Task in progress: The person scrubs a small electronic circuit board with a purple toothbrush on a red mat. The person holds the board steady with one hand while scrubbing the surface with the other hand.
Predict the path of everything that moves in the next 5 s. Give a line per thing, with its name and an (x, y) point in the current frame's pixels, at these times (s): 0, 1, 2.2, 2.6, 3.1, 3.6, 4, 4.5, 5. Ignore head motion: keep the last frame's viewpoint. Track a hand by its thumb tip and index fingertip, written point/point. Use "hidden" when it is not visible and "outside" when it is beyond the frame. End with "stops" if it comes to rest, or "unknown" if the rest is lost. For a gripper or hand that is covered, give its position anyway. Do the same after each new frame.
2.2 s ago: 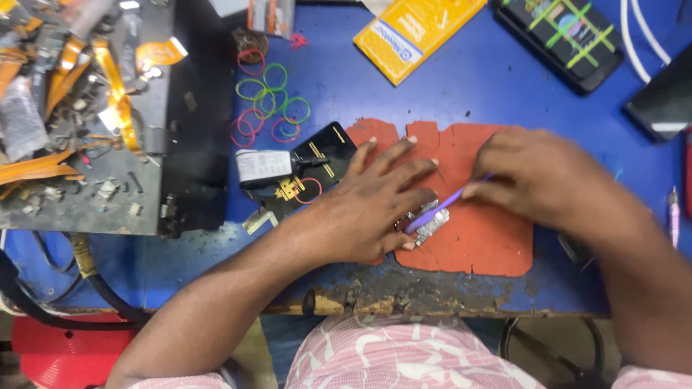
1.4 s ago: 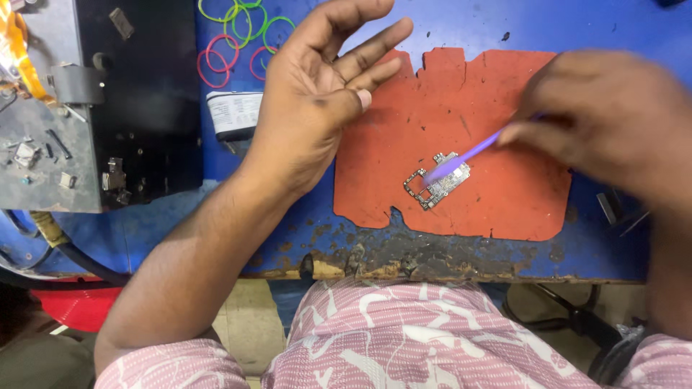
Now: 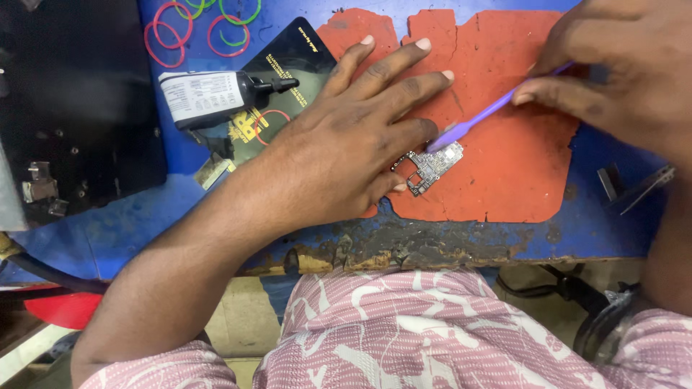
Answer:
purple toothbrush: (493, 108) (478, 117) (487, 134) (463, 158) (496, 132) (471, 149) (493, 112) (460, 137) (486, 116)
left hand: (393, 183)/(425, 138) (395, 180)/(427, 134) (400, 172)/(434, 131) (406, 177)/(432, 134) (403, 174)/(427, 133) (395, 174)/(429, 133) (403, 174)/(424, 132) (397, 168)/(429, 131) (394, 169)/(428, 130)
right hand: (504, 100)/(532, 78) (507, 114)/(530, 89) (511, 126)/(535, 97) (498, 155)/(514, 133) (512, 123)/(528, 96) (510, 141)/(530, 109) (505, 104)/(521, 87) (501, 122)/(519, 102) (514, 106)/(527, 87)

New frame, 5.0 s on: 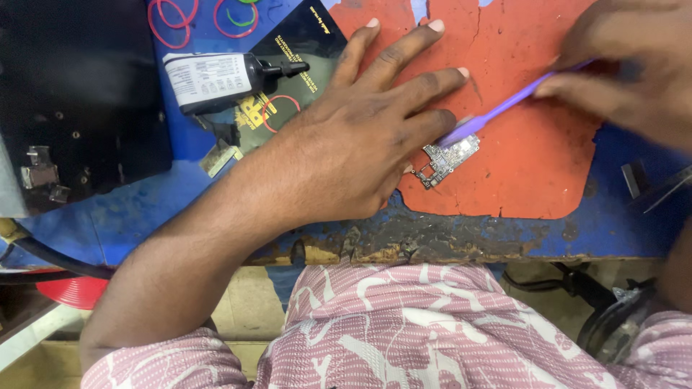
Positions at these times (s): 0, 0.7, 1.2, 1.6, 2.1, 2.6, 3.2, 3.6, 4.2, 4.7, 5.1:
purple toothbrush: (506, 105) (485, 123) (515, 96) (493, 112) (513, 100) (479, 127) (479, 128) (508, 118) (495, 137) (494, 119) (478, 124)
left hand: (408, 159)/(446, 119) (391, 159)/(440, 126) (403, 162)/(444, 124) (405, 165)/(440, 125) (410, 165)/(440, 128) (402, 165)/(445, 122) (405, 161)/(447, 120) (400, 164)/(437, 124) (398, 164)/(437, 125) (402, 166)/(437, 128) (402, 170)/(445, 128)
right hand: (537, 95)/(552, 74) (527, 117)/(549, 93) (531, 96)/(551, 74) (528, 110)/(554, 83) (530, 94)/(550, 72) (530, 125)/(551, 99) (530, 124)/(550, 100) (539, 109)/(554, 84) (539, 125)/(556, 103) (535, 107)/(550, 90) (529, 118)/(545, 96)

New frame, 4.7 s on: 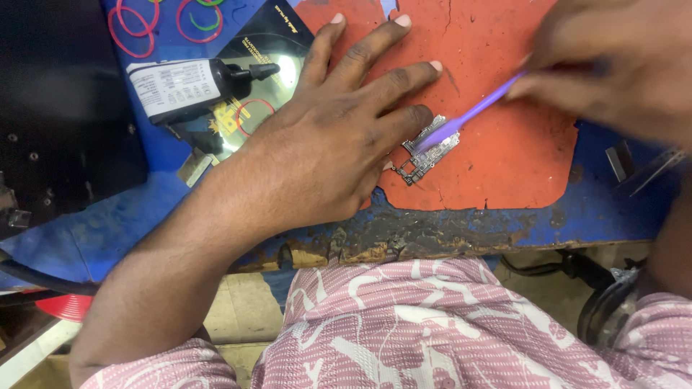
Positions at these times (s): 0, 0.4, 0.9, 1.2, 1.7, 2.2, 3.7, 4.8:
purple toothbrush: (479, 107) (462, 114) (481, 96) (481, 98) (479, 106) (495, 112) (462, 143) (486, 100)
right hand: (520, 92)/(535, 74) (514, 105)/(529, 81) (509, 85)/(526, 64) (508, 88)/(526, 71) (520, 96)/(530, 82) (535, 85)/(536, 78) (521, 123)/(520, 108) (511, 76)/(516, 65)

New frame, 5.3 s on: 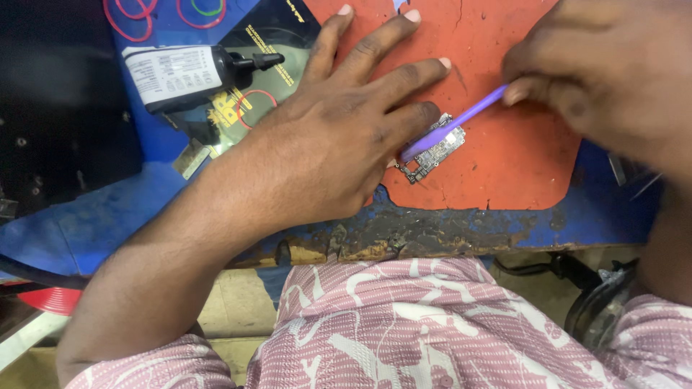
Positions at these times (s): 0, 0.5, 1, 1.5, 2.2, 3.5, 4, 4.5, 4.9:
purple toothbrush: (468, 115) (486, 92) (486, 95) (467, 112) (487, 98) (501, 115) (466, 144) (504, 108) (475, 116)
right hand: (526, 86)/(535, 71) (534, 61)/(526, 60) (524, 66)/(527, 61) (525, 89)/(530, 72) (522, 65)/(519, 56) (523, 87)/(523, 72) (520, 123)/(517, 111) (535, 76)/(527, 67) (548, 81)/(530, 71)

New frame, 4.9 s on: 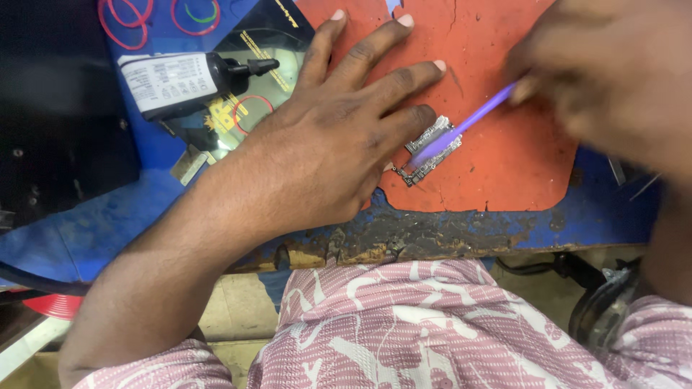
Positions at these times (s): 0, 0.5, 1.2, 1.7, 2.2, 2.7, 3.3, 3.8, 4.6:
purple toothbrush: (475, 117) (490, 94) (494, 88) (477, 109) (469, 122) (503, 100) (484, 122) (472, 128) (486, 95)
right hand: (548, 80)/(529, 70) (527, 45)/(526, 43) (528, 51)/(531, 52) (537, 75)/(533, 68) (548, 80)/(509, 70) (533, 62)/(530, 58) (526, 83)/(524, 69) (540, 88)/(529, 78) (526, 56)/(528, 56)

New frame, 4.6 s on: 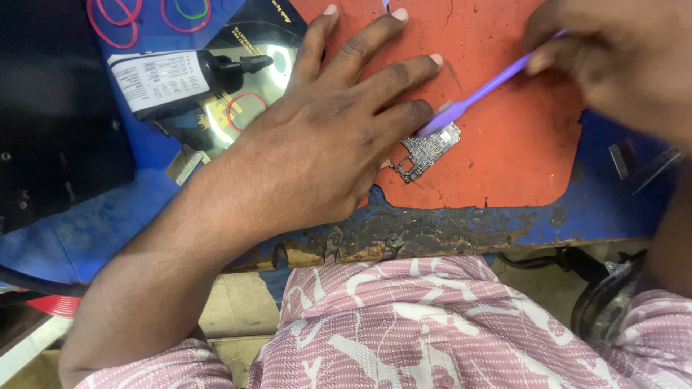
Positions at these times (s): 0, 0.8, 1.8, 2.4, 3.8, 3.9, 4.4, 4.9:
purple toothbrush: (484, 89) (458, 133) (460, 140) (473, 125) (458, 116) (489, 85) (456, 117) (479, 92)
right hand: (525, 47)/(526, 47) (525, 115)/(516, 95) (524, 116)/(519, 100) (545, 84)/(527, 76) (525, 80)/(516, 69) (509, 47)/(512, 46) (520, 83)/(524, 72) (538, 47)/(518, 51)

